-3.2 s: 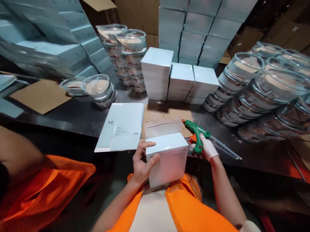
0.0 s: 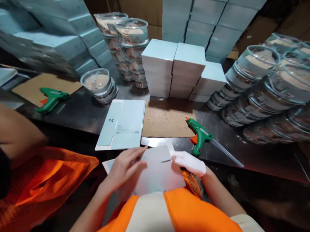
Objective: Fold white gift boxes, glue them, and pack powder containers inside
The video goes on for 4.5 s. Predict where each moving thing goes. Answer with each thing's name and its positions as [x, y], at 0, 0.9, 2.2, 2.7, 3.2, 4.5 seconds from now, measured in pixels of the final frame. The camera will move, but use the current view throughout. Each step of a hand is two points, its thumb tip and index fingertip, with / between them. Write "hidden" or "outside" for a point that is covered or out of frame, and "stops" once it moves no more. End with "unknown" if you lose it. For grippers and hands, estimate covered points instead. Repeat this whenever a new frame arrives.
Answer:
green hot glue gun: [199, 133] [199, 133] [207, 134] [203, 140] [198, 148] [194, 134]
white gift box: [148, 171] [151, 146] [163, 160] [164, 158] [166, 159] [167, 168]
left hand: [145, 165]/[145, 149] [150, 154]/[142, 148] [157, 153]/[154, 146] [167, 150]/[164, 143] [163, 152]/[160, 145] [161, 156]/[160, 153]
right hand: [168, 161]/[166, 166] [202, 142]/[205, 121] [202, 142]/[207, 144] unknown

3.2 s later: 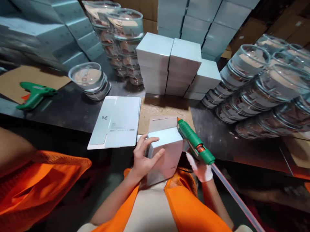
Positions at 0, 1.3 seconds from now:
green hot glue gun: [195, 143] [191, 129]
white gift box: [164, 155] [165, 163]
left hand: [161, 148]/[157, 141] [159, 152]/[157, 148]
right hand: [185, 152]/[189, 155] [173, 153]/[169, 150]

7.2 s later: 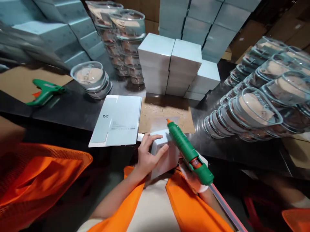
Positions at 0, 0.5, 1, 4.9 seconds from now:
green hot glue gun: hidden [191, 143] hidden [195, 132]
white gift box: [164, 153] [163, 154] [163, 156] [218, 63]
stack of white gift boxes: [178, 76] [178, 76] [178, 76] [185, 76]
left hand: [164, 145]/[162, 140] [162, 148]/[159, 143] [157, 148]/[153, 142] unknown

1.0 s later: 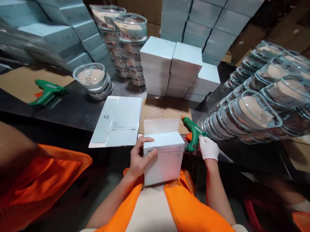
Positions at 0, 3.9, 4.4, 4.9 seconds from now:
white gift box: [187, 59] [190, 59] [192, 55] [192, 55]
white gift box: [163, 157] [218, 65] stops
stack of white gift boxes: [179, 79] [185, 77] [187, 75] [187, 75]

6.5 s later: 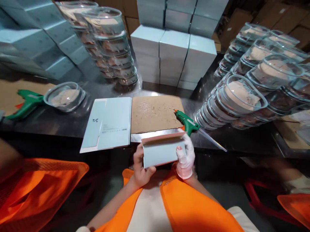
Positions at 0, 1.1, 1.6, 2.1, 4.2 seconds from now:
green hot glue gun: [187, 122] [188, 146] [184, 142] [186, 124] [186, 121]
white gift box: [163, 150] [160, 149] [160, 151] [159, 153] [235, 130]
left hand: [153, 167]/[144, 145] [158, 144]/[155, 138] [154, 147]/[151, 141] [150, 147]/[146, 141] [221, 137]/[224, 113]
right hand: [177, 146]/[179, 135] [177, 154]/[179, 152] [177, 150]/[181, 152] [190, 124]/[190, 132] [248, 102]/[245, 94]

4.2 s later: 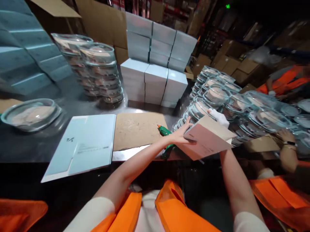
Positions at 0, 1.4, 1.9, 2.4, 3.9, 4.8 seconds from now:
green hot glue gun: [166, 133] [166, 133] [166, 133] [168, 135] [170, 147] [165, 131]
white gift box: [204, 139] [157, 144] [143, 150] [141, 150] [143, 158] [148, 165]
clear round powder container: [209, 113] [154, 141] [144, 147] hidden hidden hidden
left hand: [196, 145]/[196, 126] [148, 162]/[137, 141] [136, 172]/[131, 160] [139, 173]/[130, 159] [139, 158]/[134, 154] [136, 155]/[133, 150]
right hand: [211, 117]/[208, 111] [187, 131]/[176, 114] [157, 147]/[154, 142] [165, 144]/[170, 150] [163, 158]/[166, 160] [162, 138]/[155, 138]

